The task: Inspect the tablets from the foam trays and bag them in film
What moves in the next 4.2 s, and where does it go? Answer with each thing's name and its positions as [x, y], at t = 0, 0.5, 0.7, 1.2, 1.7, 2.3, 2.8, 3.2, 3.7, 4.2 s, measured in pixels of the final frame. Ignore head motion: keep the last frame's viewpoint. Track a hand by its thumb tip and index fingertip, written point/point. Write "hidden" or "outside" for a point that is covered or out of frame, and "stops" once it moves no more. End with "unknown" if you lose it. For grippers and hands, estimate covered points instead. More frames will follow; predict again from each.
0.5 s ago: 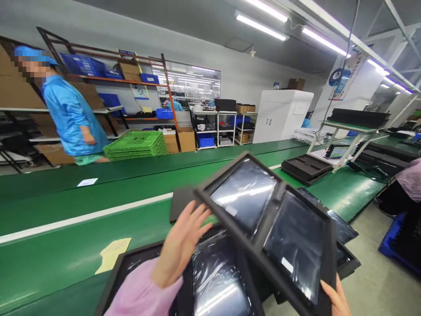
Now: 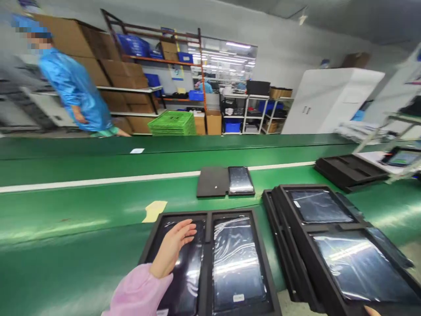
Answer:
left hand: [191, 225]/[191, 222] [148, 249]/[153, 241] [157, 253]/[162, 247] outside/[148, 315] [145, 292]/[145, 297] [132, 308]/[135, 309] outside/[156, 298] [189, 242]/[188, 229] [220, 276]/[226, 259] [216, 269]/[217, 273]

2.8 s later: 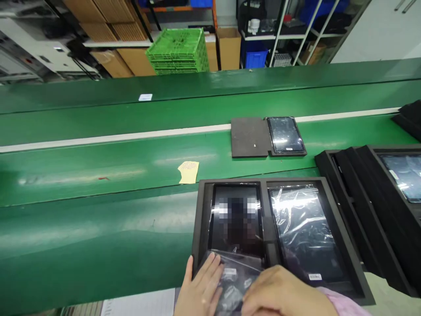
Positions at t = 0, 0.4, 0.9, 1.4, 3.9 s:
gray tablet in clear film: [305, 233] [305, 233] [305, 233] [305, 233] [235, 221]
left hand: [217, 284]/[225, 267] [245, 214]/[240, 199] [291, 254]/[296, 238] [290, 251]/[288, 252] [214, 215]/[210, 203]
right hand: outside [327, 233]/[319, 224] [307, 187]/[305, 187] [371, 265]/[354, 258] unknown

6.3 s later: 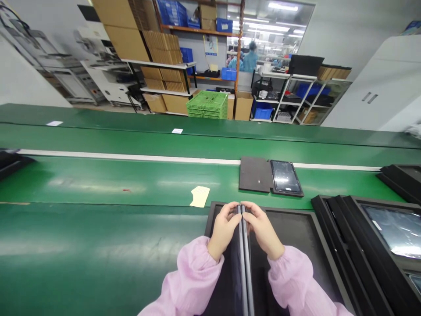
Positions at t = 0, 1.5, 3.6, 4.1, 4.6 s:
gray tablet in clear film: [247, 262] [242, 277] [281, 259] [285, 265] [276, 270]
gray tablet in clear film: [237, 262] [234, 277] [264, 269] [265, 274] [258, 281]
left hand: [239, 215]/[239, 205] [226, 268]/[218, 241] [258, 264]/[252, 242] [263, 269]/[257, 245] [246, 223]/[247, 220]
right hand: [243, 213]/[241, 204] [243, 277]/[244, 242] unknown

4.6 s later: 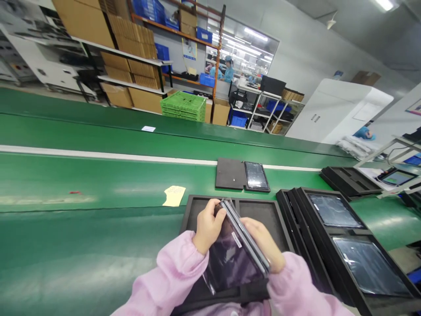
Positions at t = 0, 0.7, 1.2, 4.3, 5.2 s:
gray tablet in clear film: [245, 239] [246, 235] [242, 238] [259, 226] [275, 243]
gray tablet in clear film: [230, 250] [228, 248] [226, 250] [264, 242] hidden
left hand: [222, 206]/[222, 205] [224, 209]/[225, 211] [219, 212]/[222, 213] [229, 227]/[241, 232] [257, 268]/[254, 254]

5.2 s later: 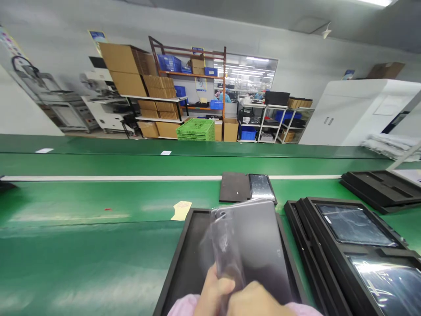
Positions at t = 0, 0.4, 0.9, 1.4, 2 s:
gray tablet in clear film: [253, 255] [245, 260] [270, 252] [268, 241] [268, 241]
gray tablet in clear film: hidden hidden [199, 251] [225, 249] [251, 249]
left hand: [235, 281]/[236, 266] [224, 258]/[226, 250] [190, 258]/[184, 253] [204, 271]/[205, 256] [229, 272]/[232, 255]
right hand: [235, 301]/outside [267, 256]/[261, 248] [265, 254]/[264, 234] [253, 243]/[270, 248] [215, 300]/outside

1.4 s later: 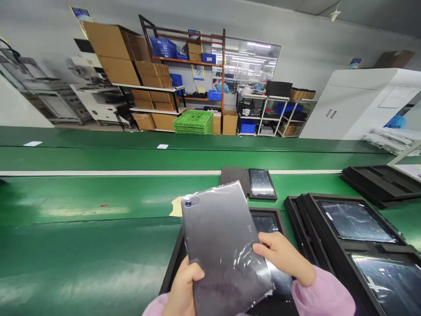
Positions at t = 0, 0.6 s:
gray tablet in clear film: [225, 250] [252, 252]
left hand: [203, 274]/[203, 258] [229, 275]/[232, 257]
right hand: [254, 244]/[271, 250] [214, 311]/outside

